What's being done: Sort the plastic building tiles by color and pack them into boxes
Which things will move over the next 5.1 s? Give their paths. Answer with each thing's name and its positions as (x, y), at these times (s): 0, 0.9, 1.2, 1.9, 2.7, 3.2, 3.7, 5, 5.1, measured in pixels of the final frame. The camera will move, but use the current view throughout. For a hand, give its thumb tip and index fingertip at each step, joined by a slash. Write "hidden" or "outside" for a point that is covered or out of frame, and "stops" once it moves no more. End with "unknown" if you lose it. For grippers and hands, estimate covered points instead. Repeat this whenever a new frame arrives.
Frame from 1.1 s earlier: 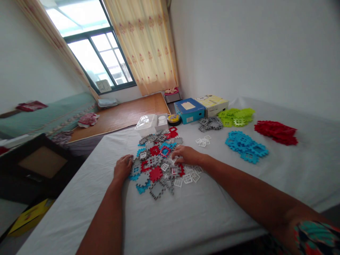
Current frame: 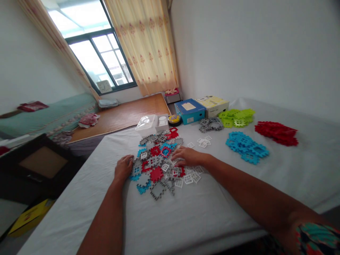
white window tile: (175, 172) (175, 172) (175, 172) (177, 169) (178, 167) (197, 141) hidden hidden hidden
right hand: (176, 166)/(171, 162) (196, 139)/(197, 141) (188, 143)/(188, 143) (180, 166)/(175, 165) (179, 164)/(174, 164) (197, 141)/(196, 142) (178, 166)/(173, 164) (178, 160)/(176, 157) (178, 160)/(177, 157)

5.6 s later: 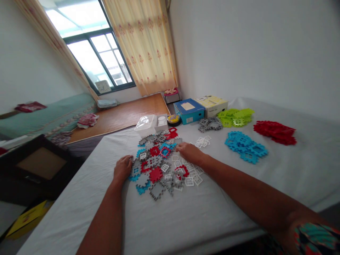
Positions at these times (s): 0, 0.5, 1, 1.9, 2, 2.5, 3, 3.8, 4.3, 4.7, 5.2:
white window tile: (177, 149) (197, 136) hidden hidden hidden hidden hidden hidden hidden hidden hidden
white window tile: hidden hidden hidden hidden hidden hidden (183, 164) (186, 157) (186, 158) (186, 155) (202, 136)
right hand: (181, 152)/(177, 153) (197, 139)/(195, 139) (180, 163)/(175, 162) (181, 164)/(178, 158) (182, 163)/(180, 157) (184, 165)/(180, 156) (185, 164)/(181, 156) (188, 160)/(184, 158) (189, 162)/(183, 157) (188, 159)/(183, 155) (203, 137)/(203, 138)

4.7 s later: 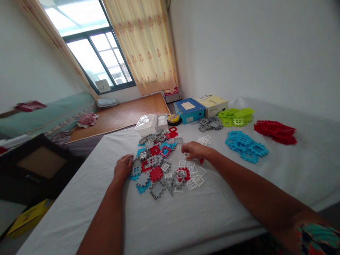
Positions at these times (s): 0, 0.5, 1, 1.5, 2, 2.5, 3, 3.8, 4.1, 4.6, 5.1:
white window tile: (186, 154) (202, 135) hidden hidden hidden hidden hidden hidden hidden hidden hidden
white window tile: (182, 164) (182, 164) (182, 164) (179, 158) (178, 155) (181, 156) (198, 135) hidden hidden hidden hidden
white window tile: hidden hidden hidden hidden hidden hidden (188, 161) (188, 160) (188, 158) (186, 156) (199, 134)
right hand: (188, 158)/(183, 154) (203, 137)/(203, 137) (191, 176)/(177, 162) (181, 162)/(178, 157) (179, 156)/(180, 157) (181, 163)/(179, 156) (195, 135)/(196, 136) (191, 165)/(186, 160) (190, 165)/(185, 159) (189, 162)/(185, 158) (198, 134)/(198, 135)

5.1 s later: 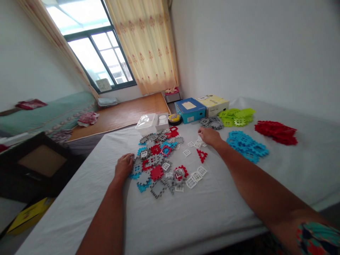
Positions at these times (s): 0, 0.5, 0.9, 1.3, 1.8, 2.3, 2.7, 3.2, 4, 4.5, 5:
red triangular tile: (202, 155) (202, 155) (202, 155) (202, 155) (202, 155) (202, 155) (202, 155) (202, 155) (202, 155) (202, 155) (178, 167)
white window tile: (186, 152) (186, 152) (188, 152) (188, 151) (187, 149) (188, 149) (192, 142) (200, 135) hidden hidden hidden
right hand: (198, 134)/(199, 134) (192, 144)/(191, 142) (189, 161)/(184, 159) (189, 157)/(185, 151) (187, 154)/(185, 152) (189, 154)/(184, 149) (191, 141)/(190, 141) (197, 136)/(198, 137) (191, 144)/(189, 142) (201, 158)/(195, 148) (183, 170)/(179, 158)

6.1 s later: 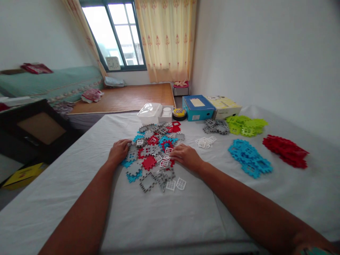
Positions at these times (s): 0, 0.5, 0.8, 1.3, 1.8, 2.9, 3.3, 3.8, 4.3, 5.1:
white window tile: (164, 163) (164, 163) (164, 163) (164, 163) (164, 163) (189, 140) hidden hidden hidden hidden
white window tile: (167, 157) (167, 157) (167, 157) (168, 157) (201, 141) hidden hidden hidden hidden hidden
white window tile: (169, 151) (169, 151) (169, 151) (169, 151) (169, 151) (169, 151) (169, 151) (167, 159) (198, 143) hidden
white window tile: (181, 183) (181, 183) (181, 183) (181, 183) (181, 183) (181, 183) (181, 183) (181, 183) (181, 183) (176, 178)
right hand: (171, 158)/(170, 158) (208, 132)/(209, 136) (203, 136)/(206, 140) (171, 164)/(164, 162) (199, 139)/(197, 138) (189, 142)/(185, 137) (184, 147)/(178, 142) (171, 158)/(166, 155) (199, 139)/(198, 138) (177, 182)/(178, 174)

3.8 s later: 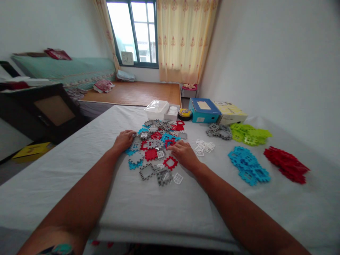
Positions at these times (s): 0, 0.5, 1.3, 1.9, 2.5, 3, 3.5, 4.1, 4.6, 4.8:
white window tile: (169, 150) (200, 142) hidden hidden hidden hidden hidden hidden hidden hidden
white window tile: (178, 178) (178, 178) (174, 172) (175, 161) (190, 142) hidden hidden hidden hidden hidden
white window tile: (160, 154) (160, 154) (160, 154) (160, 154) (160, 154) (160, 154) (165, 154) (167, 156) (193, 138) (201, 141)
right hand: (171, 154)/(167, 150) (201, 140)/(200, 139) (174, 175)/(176, 169) (175, 165)/(176, 167) (190, 144)/(186, 141) (166, 159)/(163, 152) (167, 160)/(164, 154) (167, 161)/(167, 155) (191, 138)/(189, 140) (200, 140)/(198, 139)

